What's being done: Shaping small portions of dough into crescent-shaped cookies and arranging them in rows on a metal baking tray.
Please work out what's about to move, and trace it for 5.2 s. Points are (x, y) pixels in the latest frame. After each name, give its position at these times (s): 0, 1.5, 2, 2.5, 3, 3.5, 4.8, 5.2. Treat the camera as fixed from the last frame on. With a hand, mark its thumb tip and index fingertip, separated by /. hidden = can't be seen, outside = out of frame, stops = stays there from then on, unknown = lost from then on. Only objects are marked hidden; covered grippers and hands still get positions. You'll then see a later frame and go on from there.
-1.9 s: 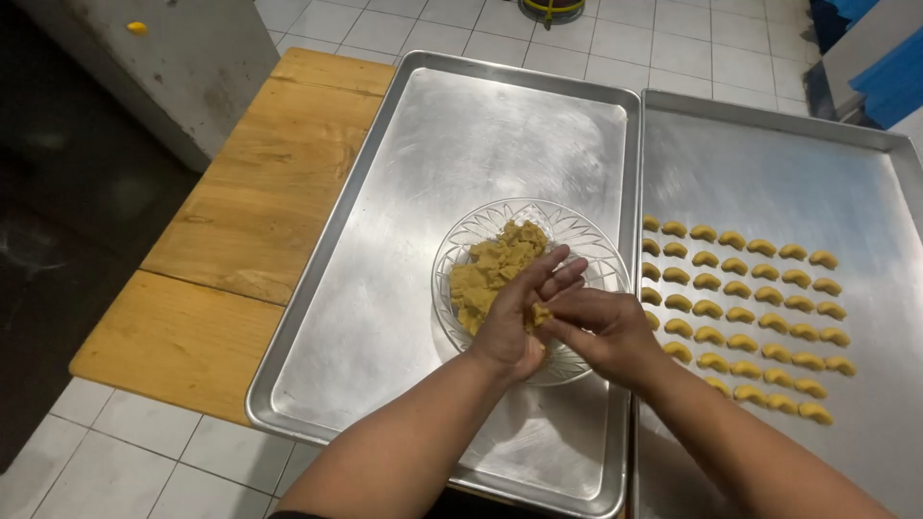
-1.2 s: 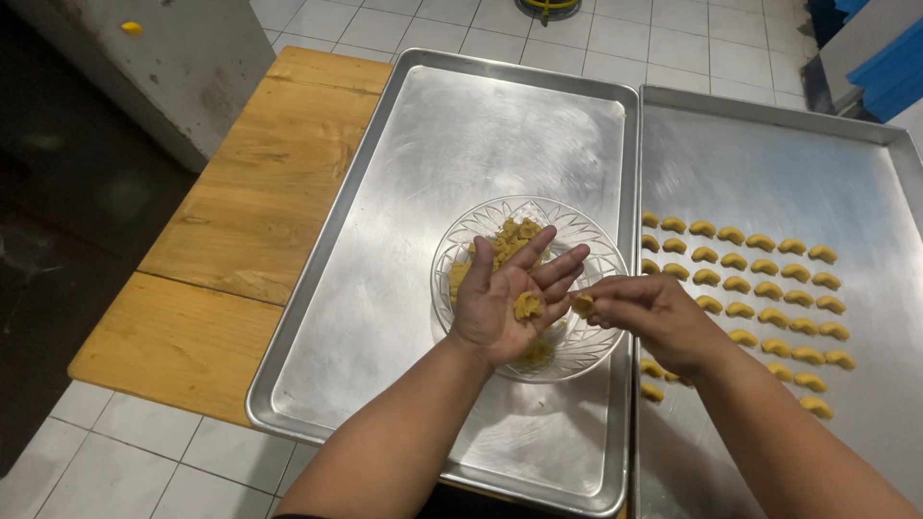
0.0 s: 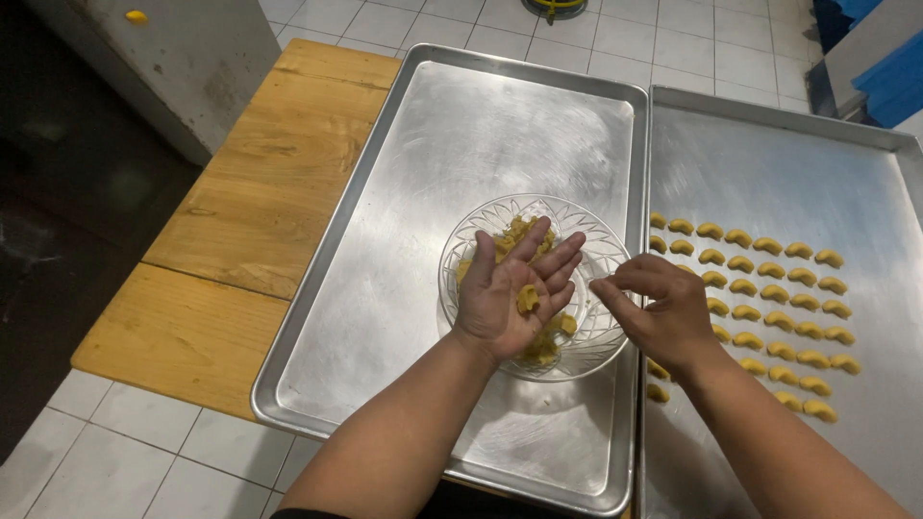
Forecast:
left hand: (470, 234)/(548, 218) (484, 258)/(587, 240) (489, 256)/(584, 238) (491, 266)/(595, 247) (492, 259)/(589, 247) (496, 251)/(603, 242) (503, 271)/(578, 235) (511, 274)/(583, 232)
right hand: (598, 284)/(598, 289) (500, 369)/(549, 260) (521, 393)/(559, 264) (531, 389)/(567, 265) (524, 406)/(566, 272) (517, 382)/(558, 260) (579, 281)/(623, 210) (565, 274)/(623, 218)

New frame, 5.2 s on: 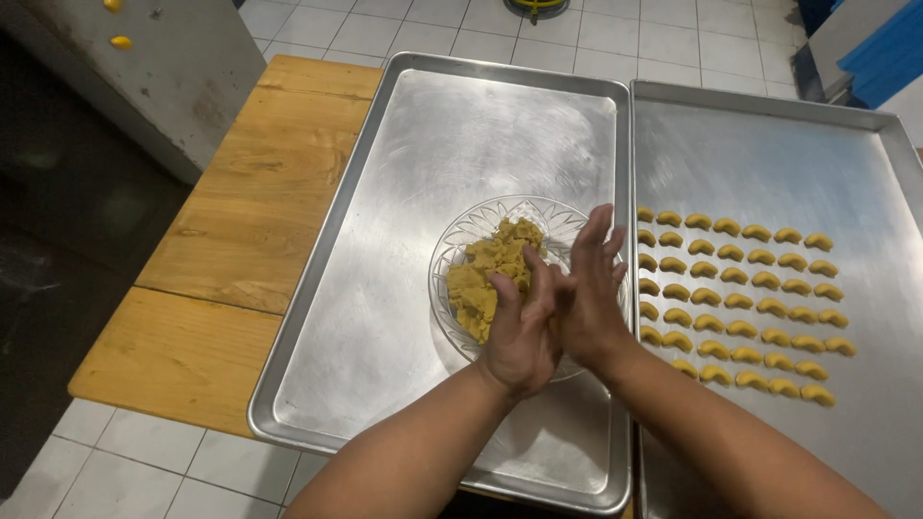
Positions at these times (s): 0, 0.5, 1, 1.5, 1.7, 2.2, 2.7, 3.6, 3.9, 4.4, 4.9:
small yellow dough portion: hidden hidden hidden hidden (541, 318) (549, 322) (571, 340) (881, 350) (872, 366) (846, 370) (839, 370)
left hand: (490, 271)/(563, 226) (480, 275)/(574, 229) (486, 269)/(567, 227) (477, 263)/(575, 248) (460, 261)/(556, 238) (491, 259)/(520, 227) (539, 281)/(562, 258) (835, 340)/(824, 320) (847, 381)/(836, 356) (821, 378)/(813, 361) (817, 379)/(810, 361)
right hand: (548, 269)/(602, 210) (567, 274)/(598, 211) (547, 265)/(602, 207) (538, 276)/(590, 204) (575, 265)/(600, 200) (552, 330)/(549, 312) (572, 342)/(563, 321) (874, 350)/(878, 334) (867, 369)/(862, 360) (843, 373)/(839, 363) (848, 379)/(846, 361)

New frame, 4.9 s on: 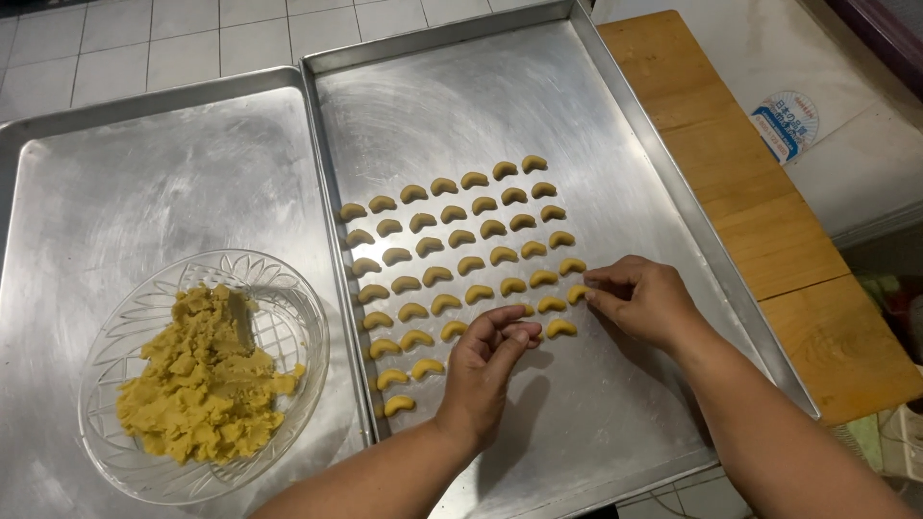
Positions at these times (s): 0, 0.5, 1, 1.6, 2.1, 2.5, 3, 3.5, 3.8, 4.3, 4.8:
small yellow dough portion: (287, 383) (287, 383) (287, 383) (287, 383) (287, 383) (287, 383) (265, 391) (239, 399) (173, 417) (148, 397) (161, 404)
left hand: (524, 334)/(525, 311) (518, 328)/(522, 311) (520, 329)/(522, 312) (516, 327)/(518, 309) (315, 325)/(311, 299) (79, 377)/(72, 355) (109, 372)/(106, 347) (79, 385)/(108, 340) (122, 368)/(206, 330) (57, 364)/(152, 302) (19, 379)/(166, 301)
right hand: (589, 296)/(586, 277) (581, 297)/(573, 283) (592, 306)/(562, 302) (627, 283)/(594, 280) (527, 324)/(503, 315) (301, 392)/(282, 370) (299, 375)/(297, 358) (253, 397)/(235, 388) (241, 429)/(143, 430) (286, 349)/(271, 344) (274, 368)/(283, 353)

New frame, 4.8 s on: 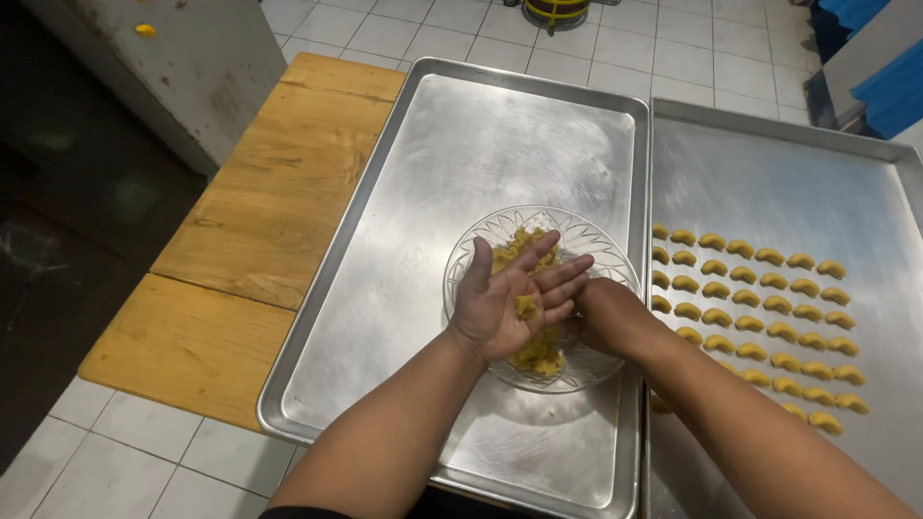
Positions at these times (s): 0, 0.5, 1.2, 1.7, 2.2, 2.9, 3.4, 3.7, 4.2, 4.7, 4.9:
small yellow dough portion: (525, 306) (520, 303) (557, 320) hidden hidden (591, 350) hidden hidden hidden hidden hidden
left hand: (466, 240)/(555, 235) (472, 240)/(547, 232) (509, 254)/(580, 255) (570, 261)/(648, 259) (523, 265)/(623, 252) (516, 268)/(612, 274) (540, 276)/(629, 257) (549, 285)/(632, 257) (517, 264)/(625, 258) (518, 281)/(582, 260) (546, 292)/(632, 234)
right hand: (562, 323)/(567, 315) (576, 344)/(570, 343) (586, 314)/(579, 300) (567, 285)/(634, 214) (540, 337)/(590, 229) (670, 304)/(615, 228) (595, 312)/(626, 225) (545, 409)/(570, 284) (594, 359)/(606, 250) (554, 327)/(608, 235) (562, 352)/(614, 247)

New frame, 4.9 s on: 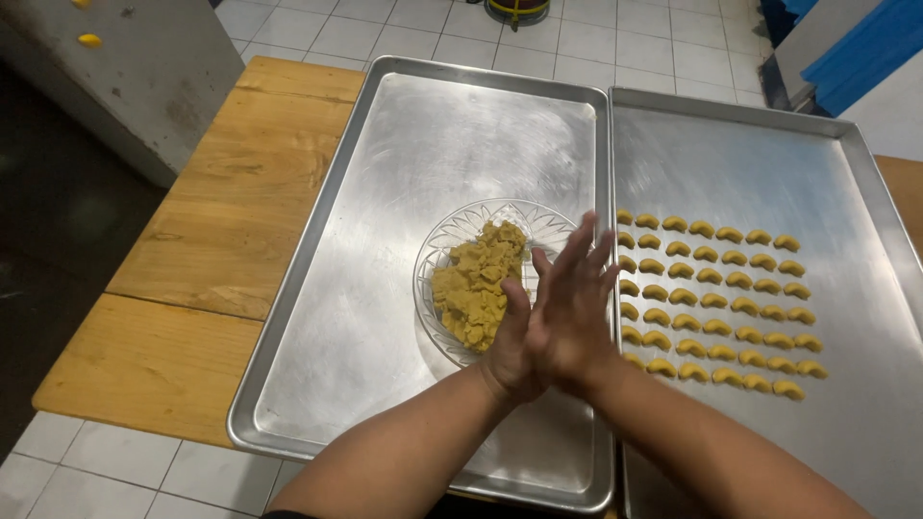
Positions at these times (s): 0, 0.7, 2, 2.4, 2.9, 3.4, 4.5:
small yellow dough portion: hidden hidden (570, 345) (608, 370) (696, 375) (675, 388) (670, 382)
left hand: (506, 284)/(587, 220) (484, 261)/(584, 226) (519, 266)/(545, 242) (598, 303)/(629, 296) (654, 295)/(698, 292) (627, 282)/(638, 270) (653, 380)/(658, 370)
right hand: (531, 343)/(575, 234) (535, 332)/(571, 239) (572, 353)/(570, 333) (607, 377)/(608, 363) (694, 381)/(698, 360) (680, 391)/(680, 376) (682, 393)/(679, 382)

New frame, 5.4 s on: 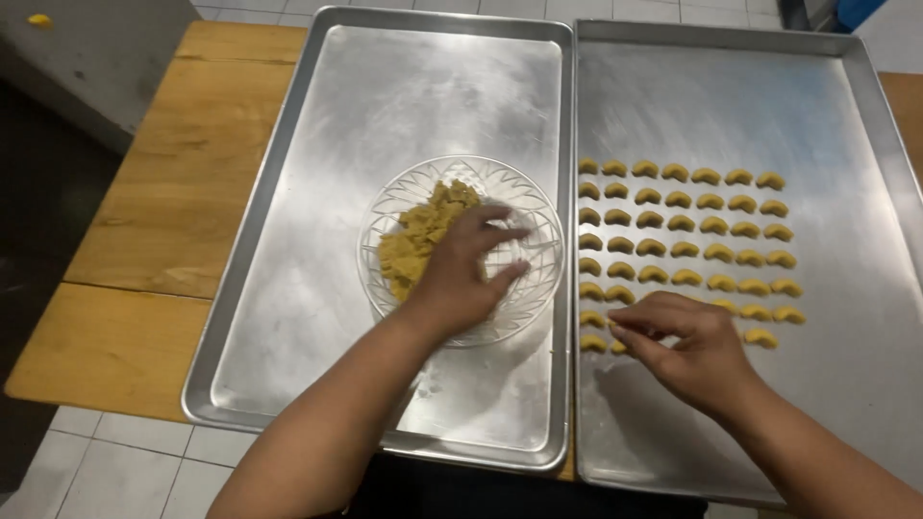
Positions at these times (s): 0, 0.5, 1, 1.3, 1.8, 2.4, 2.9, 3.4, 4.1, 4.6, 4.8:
small yellow dough portion: hidden hidden hidden (468, 289) (437, 282) (450, 285) hidden hidden hidden hidden hidden
left hand: (525, 271)/(526, 235) (416, 201)/(420, 187) (435, 207)/(437, 192) (435, 208)/(440, 194) (431, 214)/(490, 213) (382, 218)/(498, 212) (373, 226)/(465, 207) (369, 226)/(485, 203) (394, 361)/(440, 222) (379, 234)/(491, 206) (376, 235)/(481, 202)
right hand: (611, 333)/(605, 317) (463, 287)/(442, 254) (465, 288)/(459, 279) (467, 289)/(466, 281) (465, 304)/(432, 290) (474, 279)/(462, 262) (409, 319)/(436, 234) (453, 286)/(483, 197) (422, 332)/(449, 210) (402, 320)/(432, 207) (423, 349)/(447, 228)

